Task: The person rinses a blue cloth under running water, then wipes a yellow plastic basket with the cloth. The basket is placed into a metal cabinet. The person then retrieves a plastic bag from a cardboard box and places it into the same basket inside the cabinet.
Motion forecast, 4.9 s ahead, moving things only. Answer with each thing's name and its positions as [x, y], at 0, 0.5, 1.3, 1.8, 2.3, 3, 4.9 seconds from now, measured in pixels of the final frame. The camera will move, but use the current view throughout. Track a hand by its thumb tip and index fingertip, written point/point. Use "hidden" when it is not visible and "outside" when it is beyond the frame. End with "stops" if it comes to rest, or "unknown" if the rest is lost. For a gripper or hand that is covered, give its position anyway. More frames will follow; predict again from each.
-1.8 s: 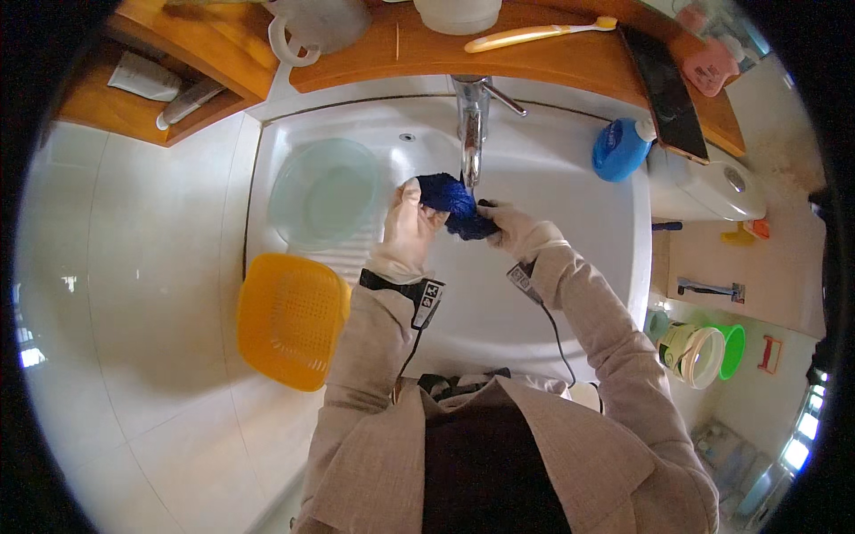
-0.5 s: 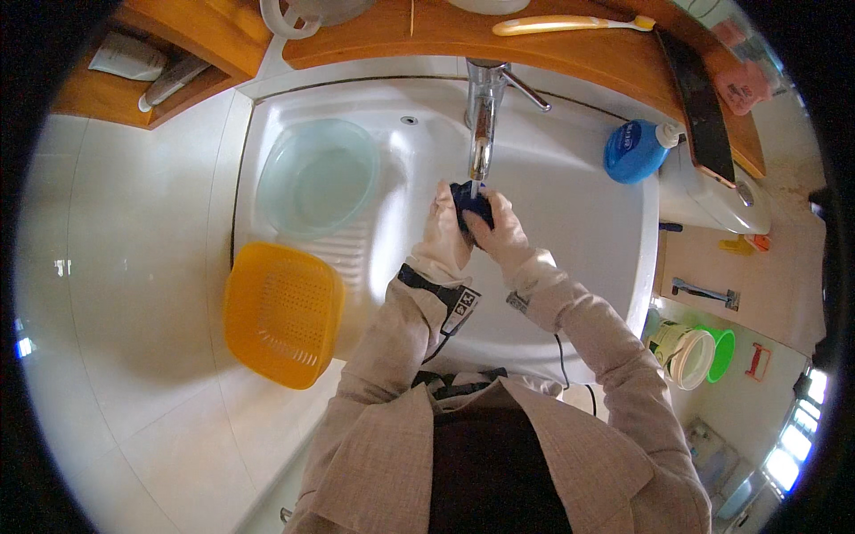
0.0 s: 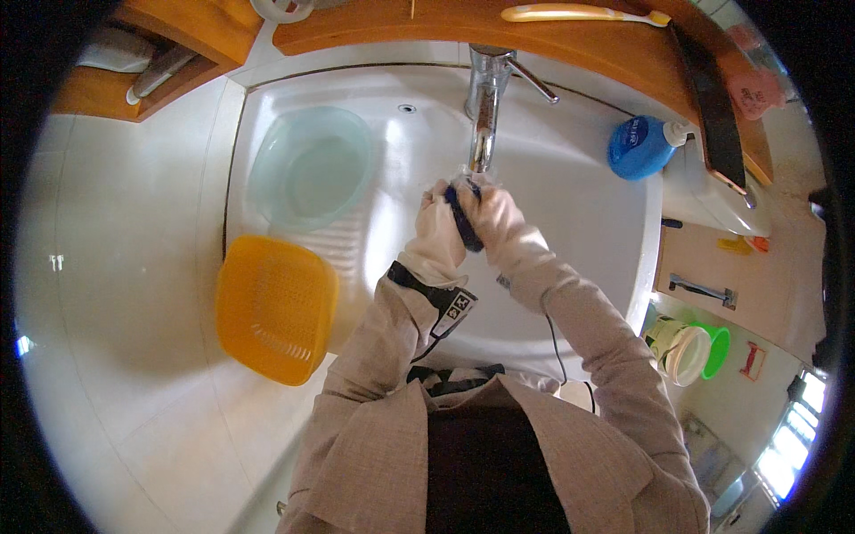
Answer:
blue cloth: [462, 215] [464, 221] [461, 219] [464, 214] [474, 212] [466, 190] [494, 178]
left hand: [451, 181]/[463, 182] [429, 182]/[480, 200] [428, 185]/[467, 205] [436, 182]/[471, 198] [451, 196]/[446, 190] [442, 170]/[448, 160] [458, 162]/[472, 166]
right hand: [452, 183]/[462, 182] [454, 245]/[464, 221] [453, 246]/[460, 235] [464, 197]/[469, 192] [483, 171]/[485, 171] [492, 173]/[487, 170] [508, 182]/[508, 165]

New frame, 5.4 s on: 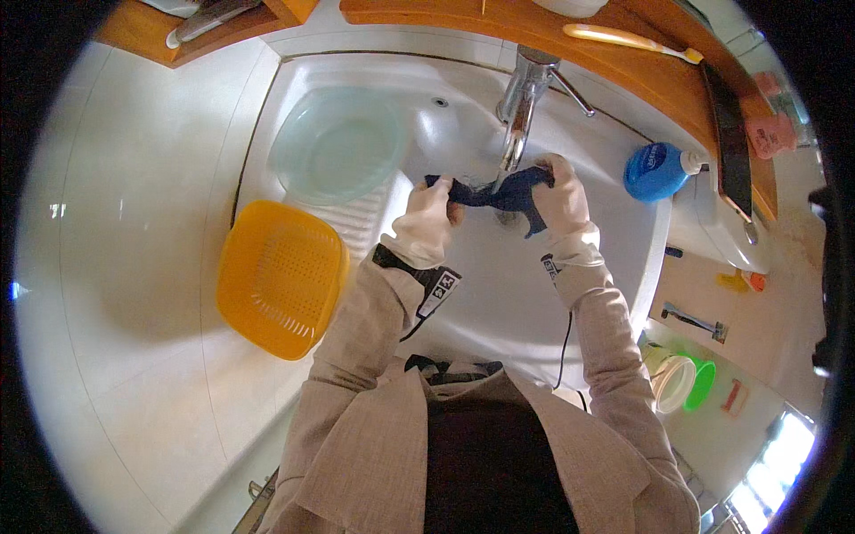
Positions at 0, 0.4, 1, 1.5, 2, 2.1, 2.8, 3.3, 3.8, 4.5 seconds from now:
blue cloth: [500, 195] [493, 205] [498, 216] [498, 229] [487, 197] [479, 212] [482, 201] [489, 206] [479, 214] [480, 220]
left hand: [453, 188]/[451, 190] [481, 185]/[499, 201] [481, 197]/[469, 208] [465, 173]/[494, 187] [485, 217]/[476, 184] [487, 198]/[480, 189] [455, 179]/[449, 175] [472, 193]/[471, 197] [489, 189]/[493, 193] [479, 187]/[491, 188]
right hand: [539, 181]/[542, 163] [480, 210]/[475, 205] [485, 199]/[482, 199] [492, 223]/[487, 215] [477, 188]/[489, 197] [469, 214]/[478, 202] [507, 177]/[515, 177] [479, 206]/[480, 206] [481, 204]/[480, 198] [477, 221]/[476, 212]

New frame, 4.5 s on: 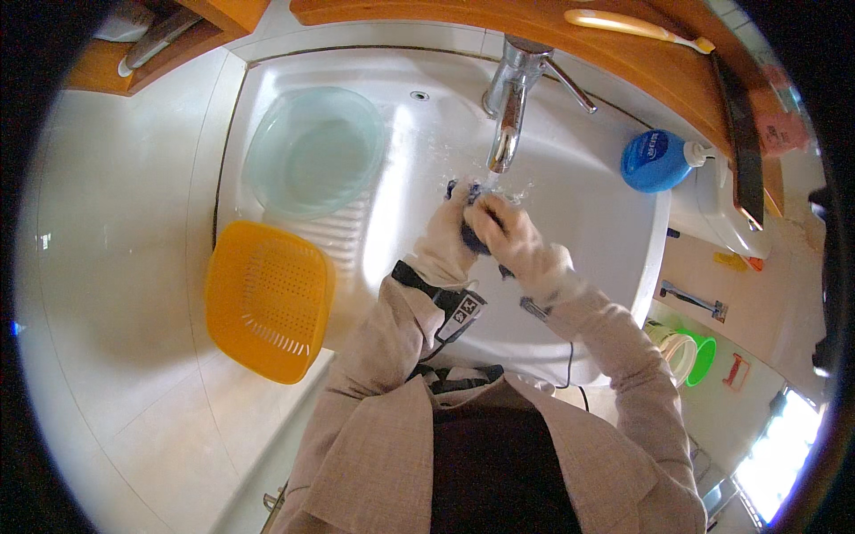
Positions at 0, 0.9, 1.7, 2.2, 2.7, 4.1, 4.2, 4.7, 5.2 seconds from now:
blue cloth: [474, 224] [485, 201] [509, 182] [489, 209] [493, 196] [500, 265] [495, 260] [494, 236] [465, 244]
left hand: [472, 189]/[484, 188] [468, 187]/[467, 182] [456, 198]/[450, 185] [483, 190]/[491, 188] [490, 189]/[487, 184] [483, 205]/[494, 208] [479, 210]/[487, 211] [485, 216]/[508, 227] [452, 249]/[446, 231]
right hand: [472, 227]/[470, 217] [512, 190]/[508, 182] [549, 152]/[555, 133] [510, 206]/[498, 175] [611, 103]/[578, 104] [498, 245]/[493, 231] [491, 237]/[488, 220] [491, 271]/[491, 265] [499, 199]/[500, 198]

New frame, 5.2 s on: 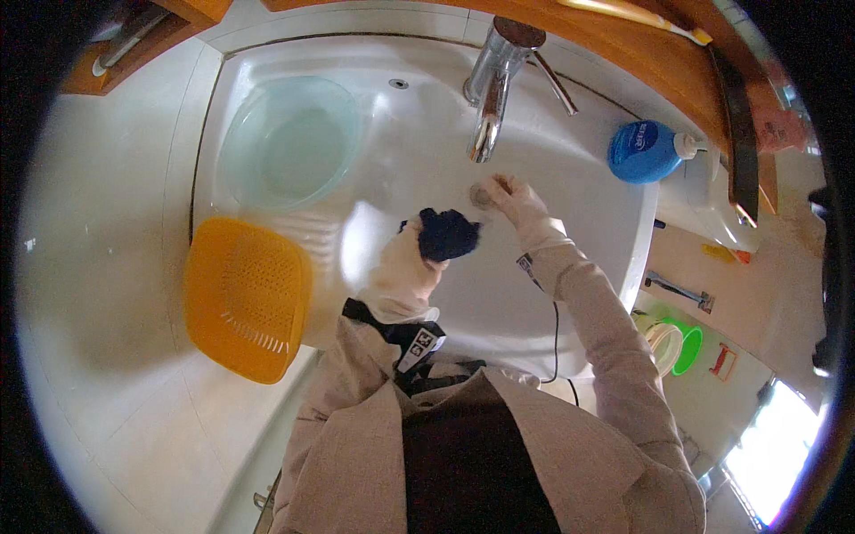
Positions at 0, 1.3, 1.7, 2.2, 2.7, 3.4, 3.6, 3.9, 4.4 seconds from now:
blue cloth: [446, 235] [440, 208] [486, 217] [484, 245] [502, 229] [500, 228] [528, 213] [517, 229] [508, 250]
left hand: [433, 240]/[426, 222] [428, 195]/[426, 192] [465, 212]/[461, 214] [461, 189]/[483, 202] [463, 209]/[471, 220] [445, 208]/[472, 224] [460, 220]/[473, 259] [477, 207]/[516, 233] [503, 245]/[510, 239]
right hand: [481, 189]/[483, 187] [494, 209]/[482, 217] [483, 210]/[481, 199] [478, 257]/[476, 238] [491, 231]/[491, 210] [524, 246]/[518, 215] [545, 233]/[546, 197] [536, 266]/[533, 230] [527, 239]/[505, 211]

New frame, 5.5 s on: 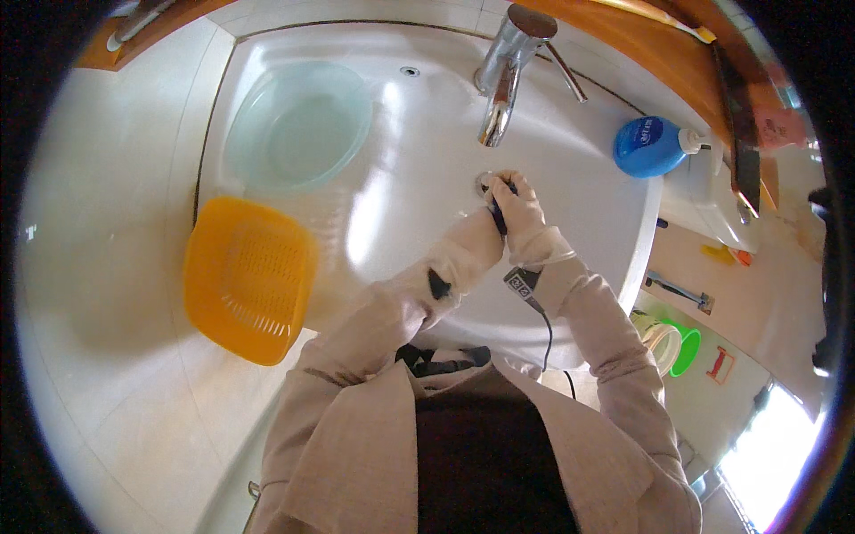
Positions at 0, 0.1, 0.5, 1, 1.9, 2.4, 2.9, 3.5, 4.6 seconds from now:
blue cloth: [498, 211] [495, 214] [499, 215] [523, 235] [495, 201] [515, 247] [494, 233] [521, 247] [501, 213]
left hand: [500, 237]/[495, 229] [495, 234]/[487, 225] [499, 222]/[509, 245] [529, 269]/[514, 266] [498, 231]/[492, 223] [517, 283]/[500, 282] [493, 239]/[479, 234] [517, 234]/[541, 265] [497, 228]/[486, 218]
right hand: [491, 184]/[490, 179] [487, 192]/[491, 184] [548, 178]/[507, 156] [526, 188]/[517, 161] [506, 225]/[513, 176] [517, 233]/[505, 215] [485, 243]/[483, 232] [567, 209]/[502, 157] [499, 199]/[508, 176]

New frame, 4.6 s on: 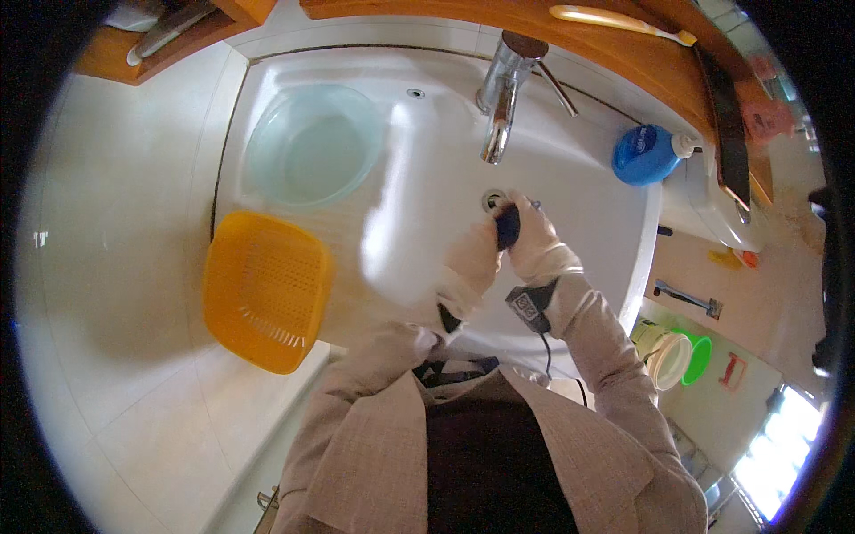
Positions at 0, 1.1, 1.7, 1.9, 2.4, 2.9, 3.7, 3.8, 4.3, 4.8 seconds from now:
blue cloth: [506, 227] [500, 236] [533, 280] [527, 256] [504, 236] [534, 210] [548, 251] [567, 213] [632, 245] [504, 370]
yellow plastic basket: [267, 291] [267, 291] [267, 291] [267, 291] [267, 291] [267, 291] [267, 291] [267, 291] [267, 291] [273, 391]
left hand: [503, 241]/[492, 232] [505, 249]/[491, 240] [529, 289]/[550, 304] [535, 279]/[529, 272] [501, 243]/[493, 234] [522, 257]/[513, 231] [531, 337]/[521, 282] [479, 357]/[469, 312] [261, 354]/[228, 340] [283, 435]/[282, 412]
right hand: [504, 213]/[512, 191] [511, 192]/[502, 191] [582, 204]/[537, 183] [556, 173]/[511, 185] [512, 190]/[500, 196] [546, 212]/[536, 189] [584, 216]/[551, 198] [593, 219]/[566, 199] [626, 254]/[607, 227] [494, 379]/[495, 346]

